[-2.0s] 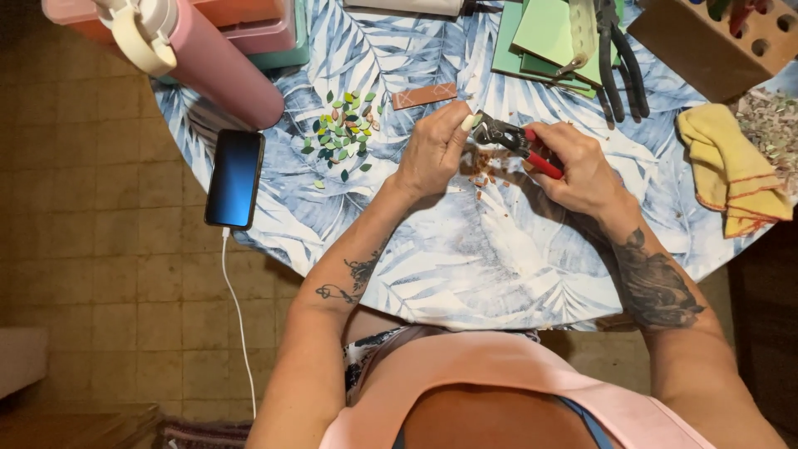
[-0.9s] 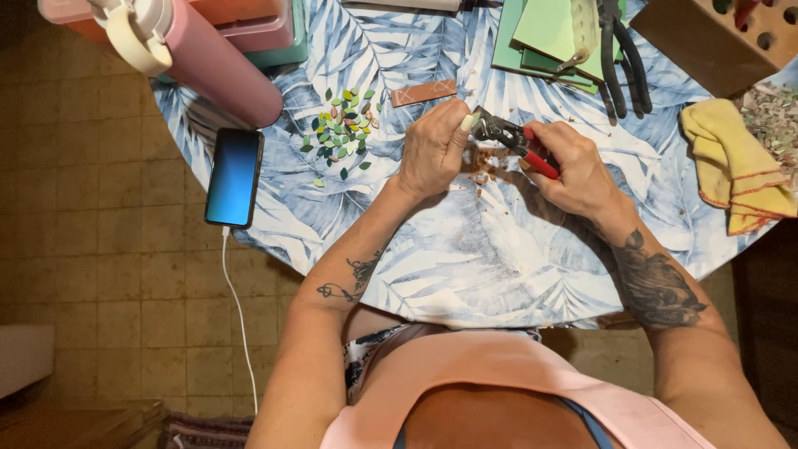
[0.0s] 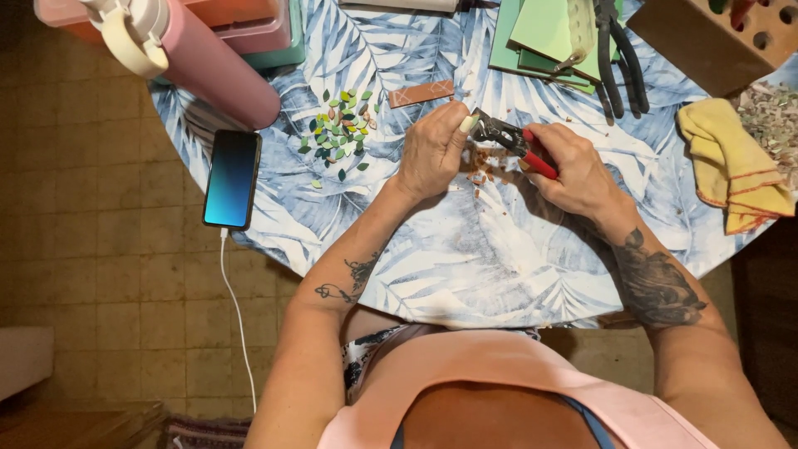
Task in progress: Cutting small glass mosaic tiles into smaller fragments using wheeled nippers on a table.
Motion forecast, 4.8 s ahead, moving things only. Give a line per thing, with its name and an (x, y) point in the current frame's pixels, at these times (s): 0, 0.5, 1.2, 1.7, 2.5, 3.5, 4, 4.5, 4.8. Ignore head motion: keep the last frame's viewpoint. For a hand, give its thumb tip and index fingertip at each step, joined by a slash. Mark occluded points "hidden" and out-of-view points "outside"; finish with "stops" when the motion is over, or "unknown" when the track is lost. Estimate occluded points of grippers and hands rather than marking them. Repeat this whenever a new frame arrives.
red-handled tile nippers: (514, 138) (514, 140) (512, 139) (516, 139) (516, 140) (517, 143) (518, 136) (532, 120) (533, 118)
left hand: (466, 121)/(461, 140) (465, 121)/(462, 140) (465, 123)/(460, 141) (462, 122)/(464, 144) (469, 127)/(461, 143) (466, 130)/(466, 147) (463, 125)/(467, 142) (458, 128)/(488, 146) (463, 134)/(500, 144)
right hand: (530, 174)/(525, 130) (534, 172)/(529, 142) (529, 174)/(522, 130) (538, 172)/(528, 145) (534, 173)/(528, 129) (539, 172)/(526, 135) (537, 165)/(527, 136) (534, 158)/(536, 126) (536, 157)/(537, 125)

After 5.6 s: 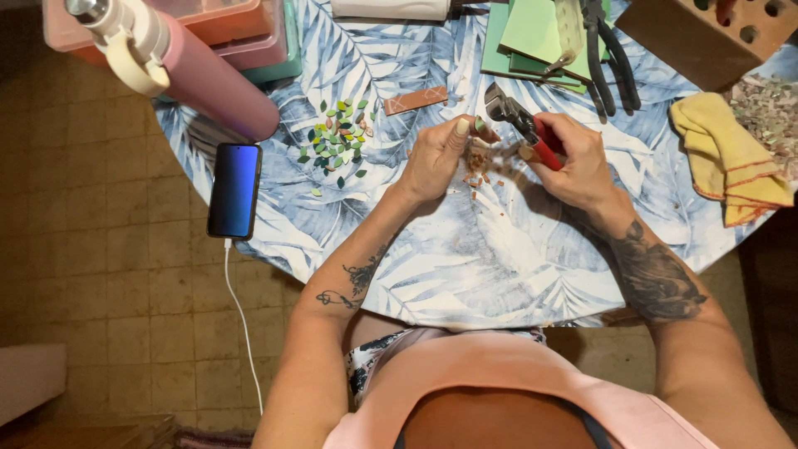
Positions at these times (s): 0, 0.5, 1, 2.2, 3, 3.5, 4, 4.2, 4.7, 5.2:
red-handled tile nippers: (522, 122) (531, 134) (523, 131) (508, 142) stops
small green leaf-shaped tile piece: (479, 125) hidden hidden (469, 126) hidden hidden hidden (461, 131) (462, 131) hidden
left hand: (463, 120)/(488, 142) (496, 149)/(505, 183) (484, 136)/(475, 163) (459, 122)/(456, 143) (460, 127)/(449, 147) (458, 122)/(450, 144) (456, 123)/(454, 143) (450, 119)/(453, 143) (455, 126)/(455, 141) (455, 128)/(460, 142)
right hand: (526, 157)/(531, 127) (508, 169)/(530, 128) (519, 160)/(526, 128) (525, 172)/(519, 135) (523, 180)/(515, 139) (522, 180)/(516, 138) (524, 180)/(517, 139) (522, 180)/(516, 141) (523, 180)/(517, 142) (532, 173)/(524, 150)

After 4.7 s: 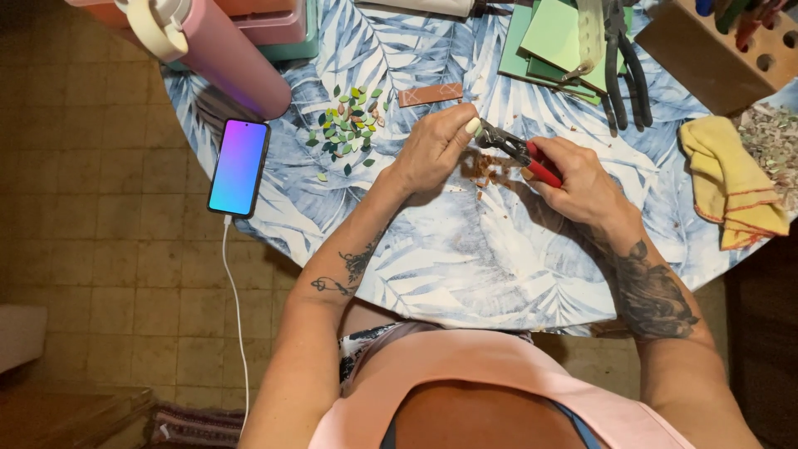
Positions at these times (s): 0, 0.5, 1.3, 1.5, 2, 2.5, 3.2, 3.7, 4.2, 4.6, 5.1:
left hand: (471, 122)/(470, 137) (471, 124)/(474, 139) (470, 131)/(476, 138) (471, 133)/(477, 141) (469, 131)/(477, 140) (472, 134)/(479, 141) (467, 138)/(480, 140) (473, 138)/(474, 146) (477, 142)/(473, 150) (478, 143)/(475, 151) (482, 131)/(477, 143)

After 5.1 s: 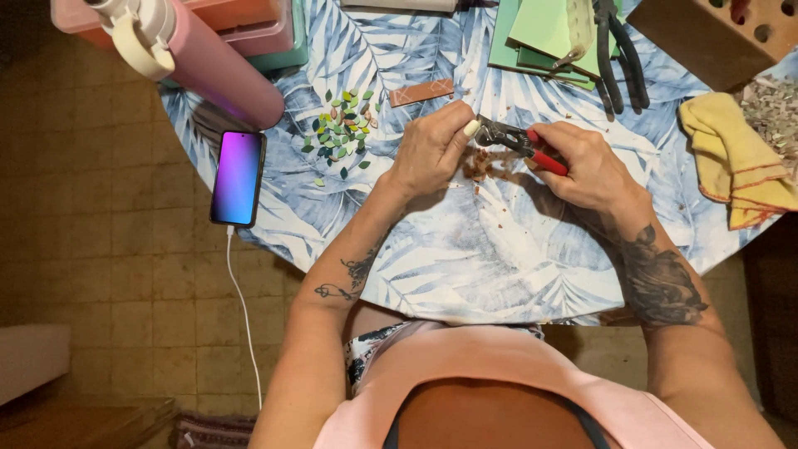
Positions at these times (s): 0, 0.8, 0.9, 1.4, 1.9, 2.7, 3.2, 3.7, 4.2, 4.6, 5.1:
red-handled tile nippers: (516, 140) (516, 140) (516, 139) (517, 141) (549, 114) (596, 68) (589, 72) (574, 96) (579, 88) (384, 217) (326, 250)
small green leaf-shaped tile piece: hidden hidden hidden (477, 129) (464, 111) (455, 94) (466, 98) (345, 150) hidden hidden hidden
left hand: (471, 125)/(467, 137) (469, 124)/(464, 139) (470, 125)/(465, 140) (466, 123)/(466, 141) (457, 105)/(456, 121) (453, 106)/(458, 82) (472, 110)/(467, 89) (351, 155)/(339, 141) (361, 164)/(361, 175) (395, 228)/(411, 214) (344, 245)/(354, 237)
right hand: (535, 172)/(526, 132) (536, 170)/(528, 131) (537, 170)/(528, 132) (539, 168)/(533, 143) (542, 148)/(544, 120) (571, 105)/(560, 95) (564, 99)/(559, 88) (560, 111)/(554, 97) (557, 110)/(548, 113) (447, 251)/(413, 183) (434, 92)/(435, 84)

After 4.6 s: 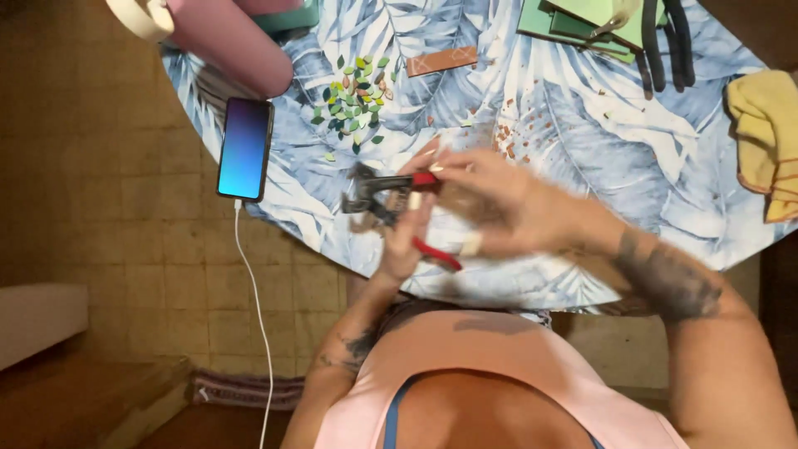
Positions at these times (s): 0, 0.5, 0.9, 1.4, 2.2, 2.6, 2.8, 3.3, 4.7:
red-handled tile nippers: (397, 206) (336, 242) (373, 223) (349, 226) (328, 260) (330, 268) (326, 268) (327, 262) (344, 223)
terracotta tile strip with white markings: (441, 60) (436, 69) (428, 140) hidden hidden hidden hidden hidden hidden
yellow cloth: (767, 140) (767, 140) (767, 140) (793, 149) (431, 240) (409, 167) (452, 142) (434, 99) (560, 132)
left hand: (406, 215)/(424, 200) (355, 237)/(365, 228) (400, 232)/(410, 184) (391, 250)/(395, 237) (339, 269)/(342, 261) (338, 275)/(343, 272) (336, 276)/(342, 275) (337, 272)/(345, 269) (357, 238)/(365, 216)
right hand: (462, 248)/(429, 174) (454, 67)/(456, 59) (460, 144)/(454, 137) (746, 155)/(782, 90) (438, 266)/(415, 260) (388, 198)/(374, 176) (421, 171)/(417, 142) (410, 135)/(408, 110) (551, 111)/(541, 82)

